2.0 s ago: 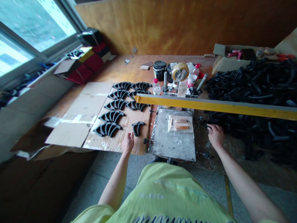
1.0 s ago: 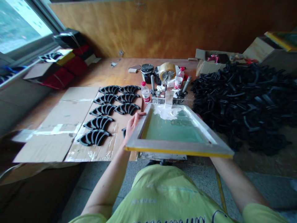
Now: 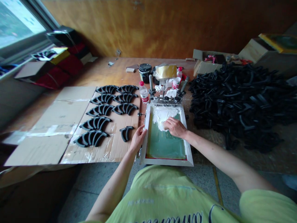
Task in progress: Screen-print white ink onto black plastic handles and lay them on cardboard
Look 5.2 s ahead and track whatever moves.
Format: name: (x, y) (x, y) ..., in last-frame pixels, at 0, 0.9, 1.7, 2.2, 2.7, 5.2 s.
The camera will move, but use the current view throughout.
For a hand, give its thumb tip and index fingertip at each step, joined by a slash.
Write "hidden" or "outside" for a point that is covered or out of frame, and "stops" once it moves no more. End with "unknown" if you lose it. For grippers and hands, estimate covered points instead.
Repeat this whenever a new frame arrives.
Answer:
yellow-edged screen printing frame: (167, 134) (181, 106) (181, 106) (181, 105) (172, 131) (185, 105)
small ink-covered squeegee: (163, 125) hidden hidden hidden (168, 114) (168, 114)
black plastic handle: hidden (168, 123) (141, 130) (117, 136) stops
black plastic handle: hidden hidden (198, 121) (170, 124) hidden (112, 140)
left hand: (147, 130)/(146, 126) (148, 115)/(152, 116) unknown
right hand: (168, 124)/(165, 126) (171, 126)/(169, 123) (202, 124)/(198, 124) (175, 124)/(171, 123) (190, 112)/(186, 109) unknown

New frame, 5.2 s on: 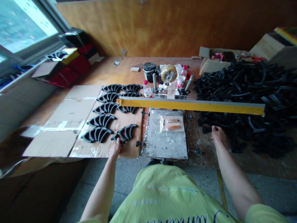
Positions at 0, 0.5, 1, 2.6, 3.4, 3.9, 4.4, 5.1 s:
yellow-edged screen printing frame: (190, 105) (190, 105) (172, 130) (182, 114) (193, 104) (193, 104) (174, 130) (170, 134)
small ink-covered squeegee: (171, 114) (171, 114) (171, 114) (171, 114) (171, 114) (171, 114) (171, 114) (166, 127)
black plastic handle: hidden (171, 123) hidden (169, 124) (114, 146) stops
black plastic handle: hidden hidden hidden hidden (211, 137) (174, 123) hidden hidden
left hand: (121, 137)/(124, 144) (136, 111)/(138, 115) (139, 113)/(148, 116) (136, 103)/(145, 104) (118, 140)/(124, 145) (127, 123)/(130, 128) (141, 114)/(148, 115) (149, 131)/(148, 126)

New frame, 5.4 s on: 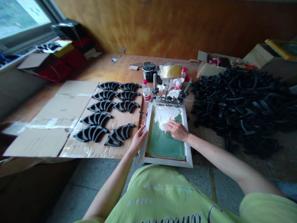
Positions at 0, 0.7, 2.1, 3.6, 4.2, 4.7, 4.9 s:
yellow-edged screen printing frame: (167, 134) (191, 103) (170, 97) stops
black plastic handle: (112, 144) (112, 144) (112, 144) (107, 142) (109, 136) (122, 141) (121, 142)
black plastic handle: hidden (169, 124) (107, 153) (96, 149) (98, 149) (98, 149) (102, 149)
left hand: (148, 131)/(145, 125) (136, 98)/(144, 99) (113, 149)/(116, 151) (115, 143)/(115, 143) (117, 136)/(115, 136) (125, 143)/(126, 141) (110, 149)/(110, 148)

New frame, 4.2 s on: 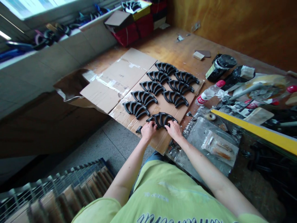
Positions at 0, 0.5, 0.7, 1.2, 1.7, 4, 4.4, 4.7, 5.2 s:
black plastic handle: (151, 122) (161, 133) (160, 135) (160, 135) (160, 135) hidden hidden (211, 167) (203, 161)
black plastic handle: (140, 130) (140, 130) (144, 132) (152, 120) (157, 116) hidden hidden hidden hidden
white wiping cloth: hidden hidden hidden hidden hidden (245, 111) (263, 130) (277, 157) (242, 171)
left hand: (156, 125)/(154, 123) (162, 137)/(162, 134) (147, 134)/(146, 132) (154, 122)/(153, 122) (159, 118)/(158, 118) unknown
right hand: (166, 126)/(168, 123) (168, 125)/(170, 122) (168, 125)/(170, 122) (168, 125)/(169, 122) (171, 123)/(172, 120) (245, 115)/(250, 108) (272, 132)/(271, 131) outside/(289, 154) (250, 174)/(249, 171)

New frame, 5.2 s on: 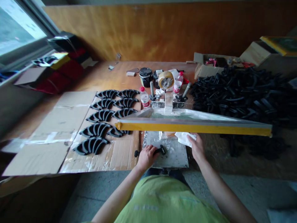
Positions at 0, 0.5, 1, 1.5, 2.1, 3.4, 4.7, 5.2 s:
black plastic handle: (159, 151) (153, 152) (155, 151) (155, 151) (153, 152) (184, 150) hidden hidden
white wiping cloth: (185, 138) (157, 149) (164, 159) (161, 145) (161, 147) (188, 108) (174, 99) (174, 99)
left hand: (157, 154)/(156, 151) (155, 153)/(155, 152) (155, 153)/(155, 151) (155, 153)/(154, 152) (156, 153)/(154, 152) (182, 152)/(179, 153) (202, 89)/(194, 87) (199, 88)/(195, 88)
right hand: (187, 137)/(188, 135) (161, 153)/(154, 146) (169, 162)/(163, 156) (160, 149)/(160, 146) (158, 149)/(159, 149) (190, 109)/(191, 103) (194, 87)/(196, 84) (193, 86)/(195, 85)

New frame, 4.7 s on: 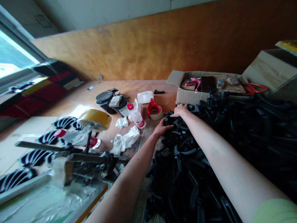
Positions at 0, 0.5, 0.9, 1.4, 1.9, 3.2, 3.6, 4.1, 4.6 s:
bunch of black plastic handles: (174, 123) (172, 122) (169, 134) (166, 188) (165, 190) (170, 209) outside outside hidden
left hand: (173, 126)/(167, 118) (172, 122)/(170, 119) (165, 137)/(165, 133) (163, 197)/(163, 179) (160, 182)/(160, 183) outside/(164, 197) outside outside outside

